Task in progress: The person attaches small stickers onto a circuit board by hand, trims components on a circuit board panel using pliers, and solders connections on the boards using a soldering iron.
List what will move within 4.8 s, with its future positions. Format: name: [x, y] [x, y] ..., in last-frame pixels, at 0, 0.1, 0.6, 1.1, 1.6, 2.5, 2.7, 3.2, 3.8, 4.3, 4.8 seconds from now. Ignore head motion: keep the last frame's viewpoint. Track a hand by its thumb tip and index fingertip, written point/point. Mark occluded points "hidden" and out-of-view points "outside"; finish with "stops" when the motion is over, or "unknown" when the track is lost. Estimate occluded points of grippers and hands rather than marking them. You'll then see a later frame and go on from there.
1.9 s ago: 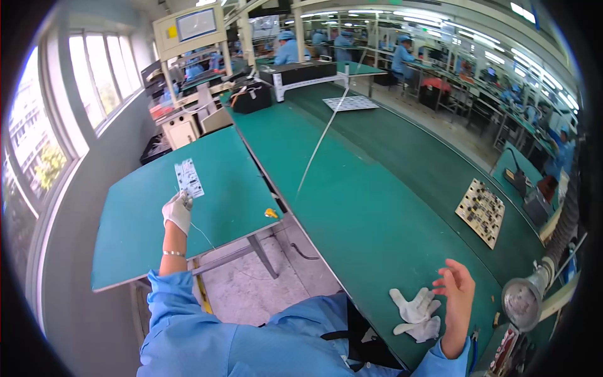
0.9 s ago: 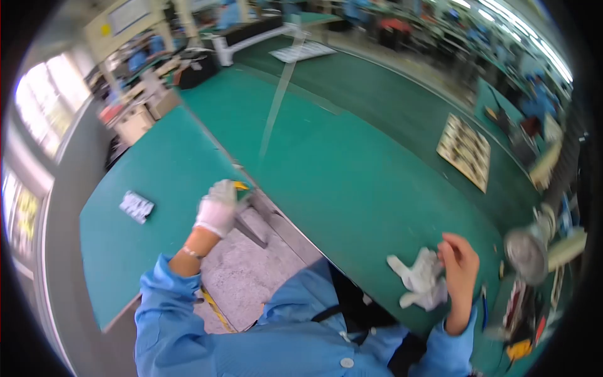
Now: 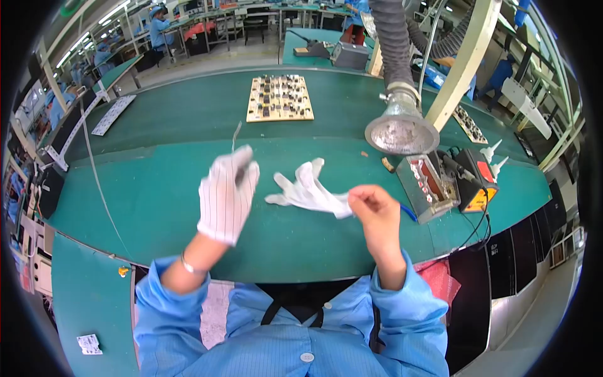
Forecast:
large four-section circuit board panel: [280, 98] [280, 98] [280, 98] [280, 98] [280, 98] [280, 98] [280, 98] [280, 98] [280, 98] [266, 90] [233, 60]
thin solder wire: [236, 137] hidden hidden hidden hidden [283, 147] [261, 146] hidden hidden [230, 206] [229, 190]
left hand: [257, 168]/[251, 158] [279, 212]/[278, 199] [315, 241]/[310, 227] [365, 238]/[359, 215] [361, 253]/[376, 241] [304, 190]/[295, 170] [284, 177]/[284, 169] [374, 264]/[369, 236] [386, 278]/[395, 262] [281, 122]/[271, 105] [209, 50]/[209, 41]
right hand: [350, 199]/[350, 194] [346, 206]/[346, 201] [322, 244]/[326, 237] [354, 185]/[343, 170] [334, 201]/[337, 155] [411, 172]/[327, 162] [403, 168]/[308, 172] [417, 162]/[355, 137] [424, 170]/[382, 123] [362, 180]/[362, 174] [360, 185]/[361, 171]

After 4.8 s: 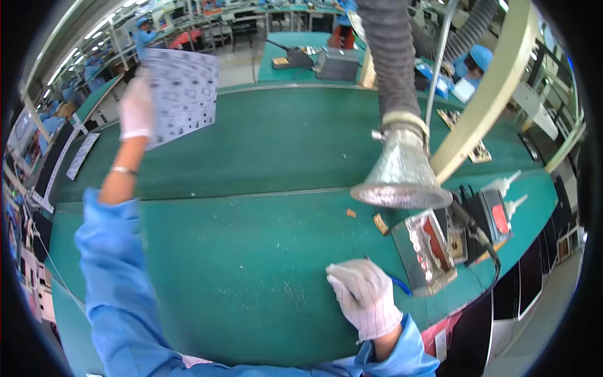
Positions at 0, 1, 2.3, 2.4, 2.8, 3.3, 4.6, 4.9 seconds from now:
large four-section circuit board panel: [179, 94] [249, 310] [247, 301] [246, 301] [234, 298] [224, 299] [209, 301] [211, 302]
blue-handled cutting pliers: [398, 283] [379, 273] [330, 279] [330, 279] [333, 271] [297, 278] [265, 278] [266, 278]
thin solder wire: [184, 270] [173, 238] [176, 235] [176, 235] [175, 237] [173, 240] stops
left hand: [145, 90]/[145, 78] [187, 253]/[181, 241] [182, 256]/[182, 248] [182, 256]/[182, 248] [183, 257]/[183, 252] [183, 261]/[183, 257] [184, 265]/[188, 258] [184, 265]/[188, 257]
right hand: [332, 281]/[332, 269] [379, 291]/[381, 269] [322, 283]/[326, 262] [323, 283]/[327, 262] [313, 278]/[318, 257] [282, 286]/[286, 265] [245, 286]/[246, 266] [246, 286]/[247, 267]

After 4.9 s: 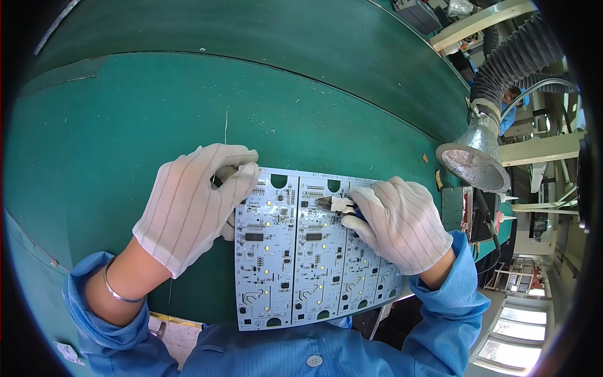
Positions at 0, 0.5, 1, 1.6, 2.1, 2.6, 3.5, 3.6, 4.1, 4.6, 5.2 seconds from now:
large four-section circuit board panel: [325, 252] [312, 258] [306, 258] [311, 256] [325, 247] [323, 254] [324, 252] [324, 251] [329, 253] [330, 255] [337, 248]
blue-handled cutting pliers: [347, 206] [299, 200] [292, 203] [296, 204] [345, 233] [317, 229] [314, 234] [314, 233] [314, 236] [317, 237] [386, 223]
thin solder wire: [226, 129] [221, 123] [214, 115] [224, 128] [225, 123] [217, 108] [229, 118] [228, 118] [230, 115] [231, 115] [239, 122]
left hand: [251, 176]/[246, 158] [219, 141]/[214, 86] [216, 164]/[234, 141] [242, 177]/[243, 165] [267, 183]/[245, 151] [252, 161]/[240, 122] [259, 184]/[253, 155] [259, 184]/[253, 155] [254, 170]/[245, 151] [255, 169]/[244, 152] [269, 184]/[238, 151]
right hand: [349, 220]/[363, 193] [301, 219]/[316, 183] [294, 220]/[314, 192] [300, 222]/[325, 200] [344, 251]/[360, 219] [323, 245]/[339, 214] [324, 247]/[340, 216] [324, 246]/[338, 216] [324, 252]/[343, 230] [331, 248]/[359, 239] [380, 239]/[402, 217]

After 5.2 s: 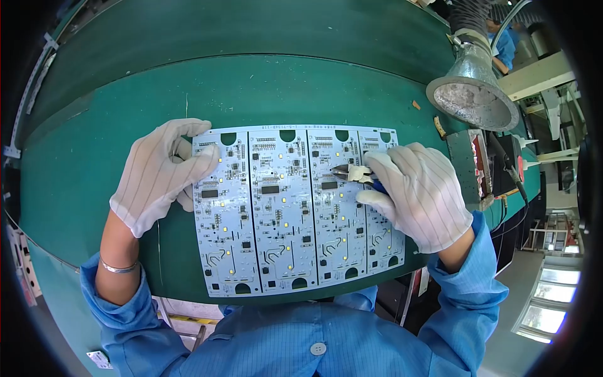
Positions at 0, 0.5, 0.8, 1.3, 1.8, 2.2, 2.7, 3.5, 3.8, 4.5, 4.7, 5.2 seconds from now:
blue-handled cutting pliers: [364, 175] [332, 172] [321, 165] [323, 166] [335, 179] [315, 165] [313, 167] [345, 187] [336, 187] [335, 188] stops
right hand: [361, 195]/[381, 166] [342, 194]/[352, 155] [337, 187]/[341, 147] [337, 188]/[341, 148] [347, 199]/[350, 158] [327, 184]/[336, 150] [329, 186]/[338, 149] [352, 199]/[367, 170] [352, 206]/[357, 170] [348, 201]/[365, 178] [350, 201]/[372, 183] [352, 207]/[358, 170]

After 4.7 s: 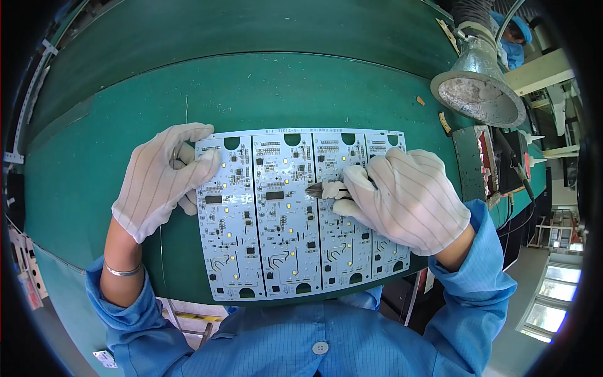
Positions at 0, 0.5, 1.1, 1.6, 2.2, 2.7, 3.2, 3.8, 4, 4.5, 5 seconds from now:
large four-section circuit board panel: [310, 214] [309, 213] [298, 208] [291, 206] [291, 206] [290, 205] [287, 202] stops
blue-handled cutting pliers: [337, 190] [338, 193] [376, 168] [372, 178] [372, 181] [371, 186] [427, 169] [413, 182] [413, 182] [412, 182] [416, 186]
thin solder wire: [187, 109] [187, 109] [172, 105] [167, 102] [166, 102] [165, 102] [162, 97] [168, 98] stops
left hand: [220, 157]/[204, 136] [217, 157]/[203, 136] [204, 149]/[192, 131] [199, 137]/[186, 126] [197, 138]/[185, 127] [197, 139]/[186, 125] [189, 129]/[177, 113] stops
right hand: [351, 203]/[374, 184] [354, 209]/[360, 171] [376, 188]/[397, 162] [383, 197]/[391, 160] [384, 194]/[397, 166] [383, 193]/[398, 169] [427, 184]/[441, 156] [418, 191]/[433, 174] [418, 191]/[436, 176] [419, 197]/[431, 173] [421, 197]/[438, 179]

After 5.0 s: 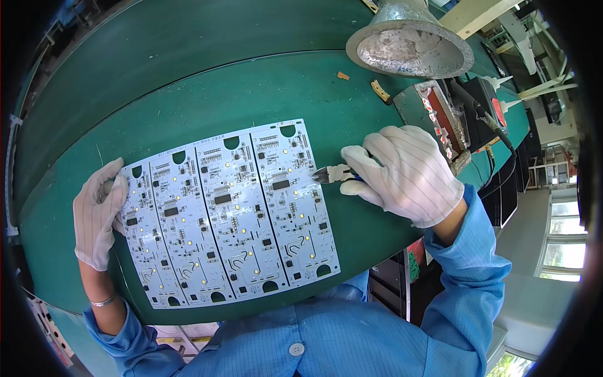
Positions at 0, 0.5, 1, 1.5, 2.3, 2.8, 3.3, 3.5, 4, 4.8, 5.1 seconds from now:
blue-handled cutting pliers: [343, 173] [341, 175] [341, 176] [361, 126] [363, 133] stops
soldering iron: [480, 112] [480, 112] [480, 112] [480, 112] [480, 112] [480, 112] [480, 112] [485, 118] [409, 199] [391, 215] [401, 208]
thin solder wire: [101, 156] [100, 156] [100, 155] [89, 156] hidden hidden [280, 193] [285, 200] [278, 197] [287, 195] [248, 194]
left hand: [122, 177]/[115, 163] [122, 178]/[117, 164] [122, 178]/[116, 164] [108, 161]/[85, 146] [214, 257]/[215, 256] [224, 241]/[222, 224] [255, 215]/[250, 204] [255, 213]/[246, 209] [250, 216]/[239, 210] [253, 215]/[244, 211] [217, 208]/[202, 208]
right hand: [352, 184]/[367, 159] [354, 187]/[360, 160] [346, 186]/[365, 167] [348, 139]/[367, 113] [332, 222]/[342, 183] [494, 205]/[483, 187] [510, 123]/[493, 116] [502, 108]/[490, 108] [422, 218]/[420, 192] [383, 209]/[384, 201] [396, 200]/[392, 198]

